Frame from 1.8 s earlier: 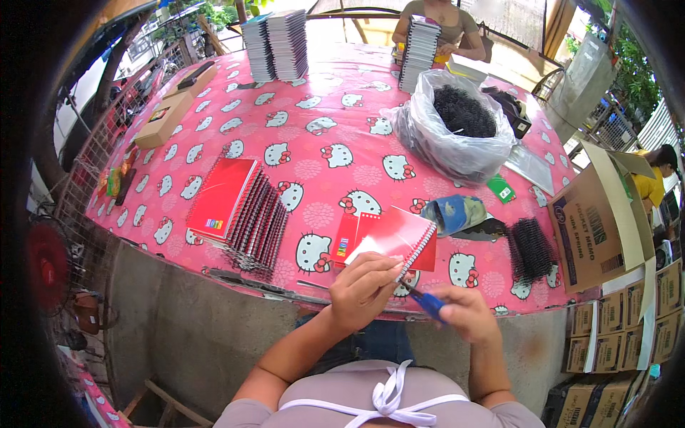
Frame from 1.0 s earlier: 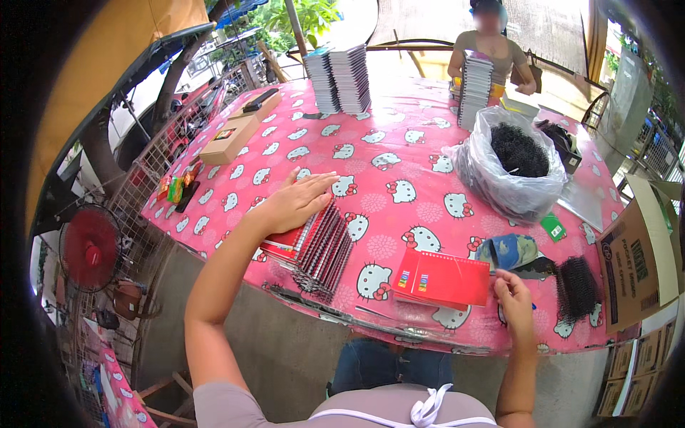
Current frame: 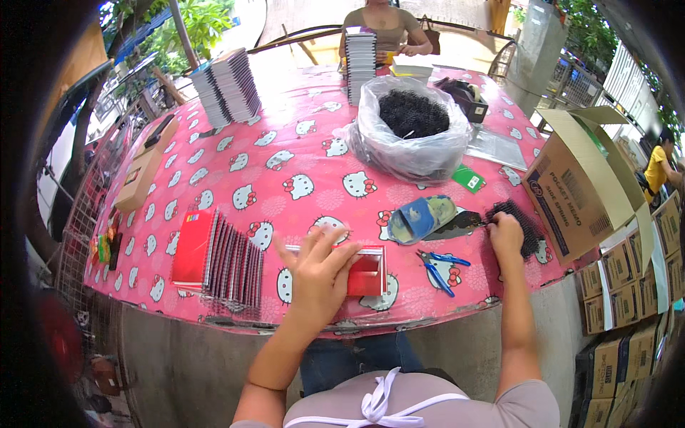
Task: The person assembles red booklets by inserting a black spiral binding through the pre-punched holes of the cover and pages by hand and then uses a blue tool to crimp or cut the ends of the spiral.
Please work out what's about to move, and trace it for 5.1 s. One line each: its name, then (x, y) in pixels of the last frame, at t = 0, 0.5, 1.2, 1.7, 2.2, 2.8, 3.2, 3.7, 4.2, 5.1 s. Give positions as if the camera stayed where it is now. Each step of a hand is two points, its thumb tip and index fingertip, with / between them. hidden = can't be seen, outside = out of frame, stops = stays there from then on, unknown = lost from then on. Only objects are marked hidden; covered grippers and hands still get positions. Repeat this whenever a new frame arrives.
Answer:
blue-handled cutting pliers: (439, 269) (439, 269) (439, 269) (439, 269) (439, 269) (439, 269) (439, 269) (439, 269) (439, 269) (375, 306)
blue camouflage slipper: (422, 218) (422, 218) (422, 218) (422, 218) (422, 218) (494, 197) (444, 197) (362, 215) (407, 224) (407, 224)
red booklet: (359, 260) (355, 260) (353, 262) (353, 264) (355, 265) (353, 265) (350, 270) (344, 273) (323, 251) (357, 272)
black spiral coil: (492, 227) (408, 245) (405, 250) (415, 253) (431, 257) (415, 255) (393, 256) (366, 252) (375, 248) (376, 288)
left hand: (351, 255)/(354, 243) (363, 264)/(355, 250) (369, 259)/(356, 245) (366, 262)/(355, 249) (367, 261)/(356, 251) (372, 265)/(355, 245) (357, 259)/(338, 233) (321, 264)/(311, 241) (352, 302)/(354, 293) (368, 310)/(362, 292)
right hand: (490, 227)/(496, 219) (405, 257)/(403, 240) (389, 258)/(390, 243) (380, 258)/(379, 239) (379, 251)/(383, 246) (440, 216)/(436, 190) (408, 230)/(406, 204) (381, 223)/(377, 204) (431, 251)/(440, 220) (393, 309)/(391, 288)

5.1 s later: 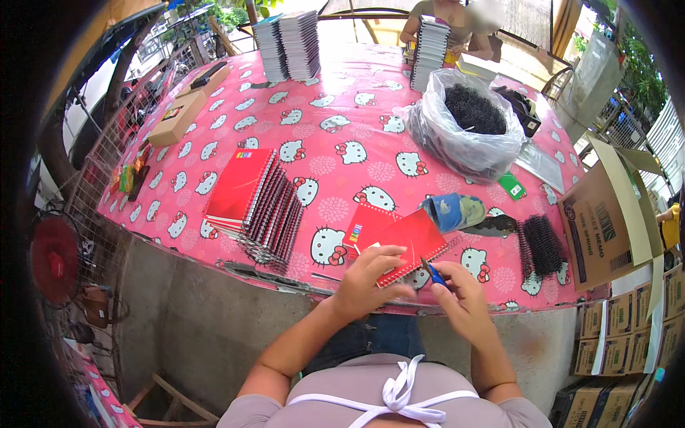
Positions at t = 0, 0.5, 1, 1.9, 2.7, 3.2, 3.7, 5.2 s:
blue-handled cutting pliers: (435, 275) (445, 280) (439, 301) (468, 249) (478, 260) stops
red booklet: (407, 244) (410, 245) (413, 242) (236, 185) stops
red booklet: (367, 227) (367, 227) (367, 227) (367, 227) (391, 228) (409, 233) (409, 233) hidden
black spiral coil: (415, 266) (421, 263) (431, 255) (259, 187) (259, 187) (259, 187) (259, 187) hidden
black spiral coil: hidden hidden hidden hidden hidden (523, 241) (460, 237) hidden
left hand: (405, 285)/(405, 265) (394, 285)/(400, 268) (416, 276)/(413, 262) (199, 190)/(199, 188) (384, 238)/(366, 192) (414, 237)/(409, 228) (413, 236)/(410, 223) (428, 228)/(428, 216)
right hand: (432, 288)/(433, 268) (443, 293)/(444, 275) (433, 312)/(448, 282) (459, 250)/(475, 232) (403, 236)/(418, 223) (522, 243)/(530, 238) (455, 248)/(453, 226) (432, 222)/(446, 218)

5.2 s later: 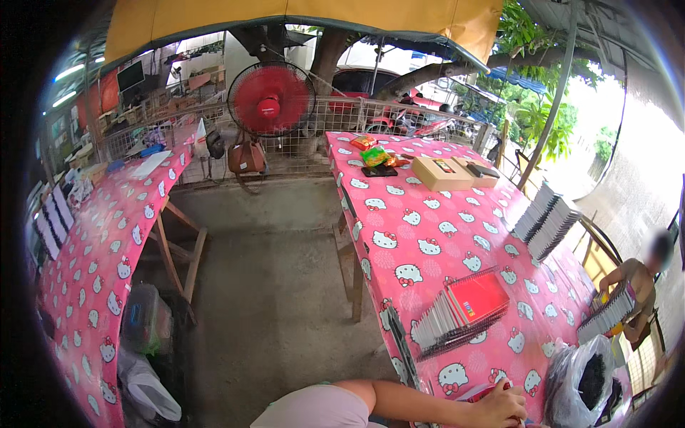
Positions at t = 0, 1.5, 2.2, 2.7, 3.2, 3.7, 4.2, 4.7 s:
blue camouflage slipper: hidden outside (540, 406) (534, 405) (518, 420) stops
red booklet: hidden outside (491, 415) (493, 413) (489, 410) (488, 413) (491, 417) (499, 296)
black spiral coil: hidden hidden (504, 414) (509, 408) (494, 426) (492, 427) outside (510, 291)
left hand: (510, 424)/(518, 418) outside/(519, 416) (499, 403)/(512, 388) (496, 392)/(505, 384) outside/(482, 427) outside outside (524, 251)/(533, 240)
right hand: (523, 422)/(527, 427) outside (523, 427)/(538, 414) (527, 424)/(541, 417) outside outside outside outside

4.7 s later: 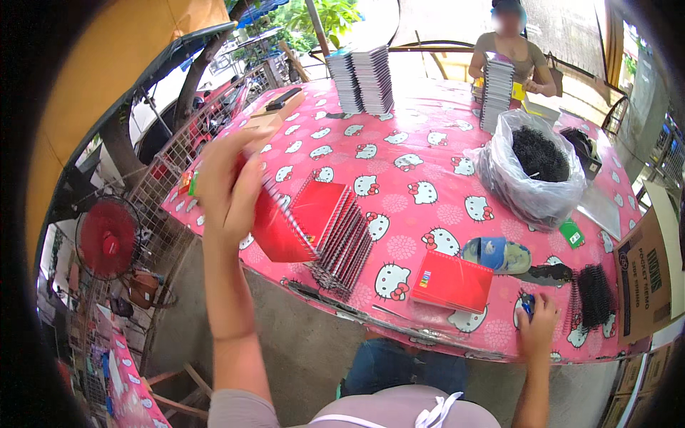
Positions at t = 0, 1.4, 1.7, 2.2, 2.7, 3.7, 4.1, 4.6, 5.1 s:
blue-handled cutting pliers: (527, 305) (556, 316) stops
blue camouflage slipper: (497, 255) (497, 255) (497, 255) (497, 255) (497, 255) (497, 255) (500, 233) (520, 243) (493, 250)
red booklet: (278, 225) (313, 212) stops
red booklet: (454, 282) (462, 282) (484, 288) (482, 283) (482, 285) (469, 285) (475, 286) (474, 284) (460, 285)
black spiral coil: (285, 209) (333, 219) (333, 219) (333, 219) (333, 219) hidden hidden hidden hidden
black spiral coil: hidden hidden (568, 291) (550, 268) (514, 291) (506, 290) (517, 294) (505, 286) (480, 276)
left hand: (255, 167)/(259, 145) (438, 275)/(431, 245) (460, 279)/(462, 267) (473, 281)/(469, 266) (474, 281)/(469, 267) (468, 285)/(467, 272) (472, 282)/(467, 265) (467, 281)/(459, 262) (444, 267)/(438, 248)
right hand: (522, 309)/(538, 294) (460, 294)/(471, 276) (569, 278)/(579, 278) (551, 277)/(551, 262) (503, 290)/(502, 276) (489, 275)/(494, 276) (512, 263)/(520, 243) (516, 266)/(513, 244) (502, 260)/(499, 239)

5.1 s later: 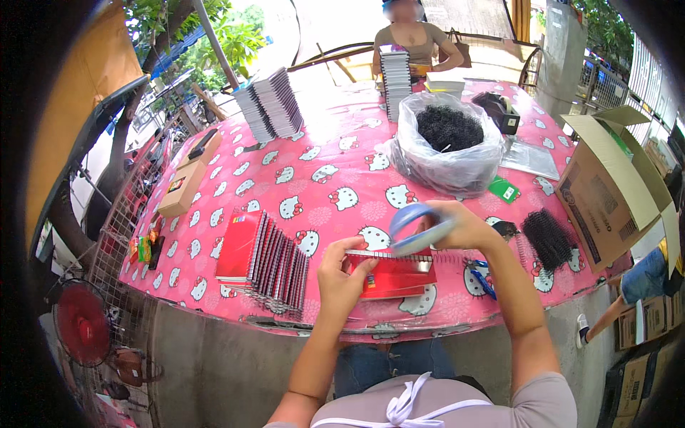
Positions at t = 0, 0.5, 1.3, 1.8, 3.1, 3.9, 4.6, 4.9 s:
blue-handled cutting pliers: (481, 276) (481, 276) (443, 310) (444, 289) (498, 269) stops
blue camouflage slipper: (421, 229) (407, 212) (432, 227) stops
red booklet: (393, 271) (391, 266) (396, 267) (345, 254) (236, 242) stops
red booklet: hidden hidden (363, 269) (363, 269) (398, 273) (399, 269) stops
black spiral coil: (417, 257) (392, 254) (413, 272) (339, 234) (256, 244) stops
black spiral coil: hidden hidden (509, 254) (509, 254) (505, 250) (448, 263) stops
left hand: (375, 259)/(363, 243) (359, 266)/(350, 249) (407, 298)/(399, 293) (304, 270)/(299, 281) (401, 268)/(398, 260) (410, 267)/(404, 257) stops
right hand: (434, 235)/(423, 217) (428, 230)/(424, 209) (434, 325)/(439, 298) (448, 297)/(450, 281) (503, 243)/(507, 233) (440, 264)/(440, 249) (418, 262)/(428, 253) (415, 261)/(423, 257)

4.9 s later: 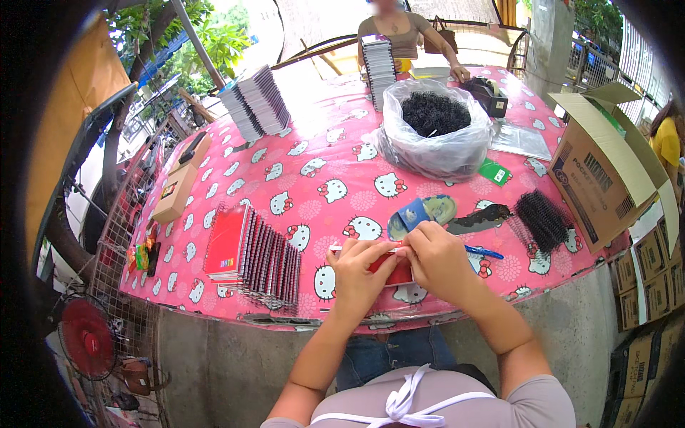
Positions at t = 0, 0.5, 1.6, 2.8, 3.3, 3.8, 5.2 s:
blue-handled cutting pliers: (483, 253) (483, 253) (483, 253) (404, 301) (479, 257) (474, 265) (474, 265)
blue camouflage slipper: (422, 215) (414, 211) (390, 224) (401, 222) stops
red booklet: (385, 259) (388, 262) (381, 262) (370, 261) (358, 259) (206, 228) (196, 283)
black spiral coil: (441, 250) (450, 258) (398, 253) (390, 261) (369, 252) (239, 224) (235, 260)
left hand: (398, 259)/(393, 245) (398, 256)/(385, 242) (344, 255)/(341, 242) (378, 290)/(376, 277) (353, 275)/(345, 264) (185, 290)/(177, 277) (315, 252)/(305, 230)
right hand: (404, 250)/(412, 246) (439, 225)/(438, 206) (415, 227)/(402, 203) (411, 309)/(413, 283) (468, 262)/(477, 242) (223, 214)/(226, 179) (472, 427)/(405, 393)

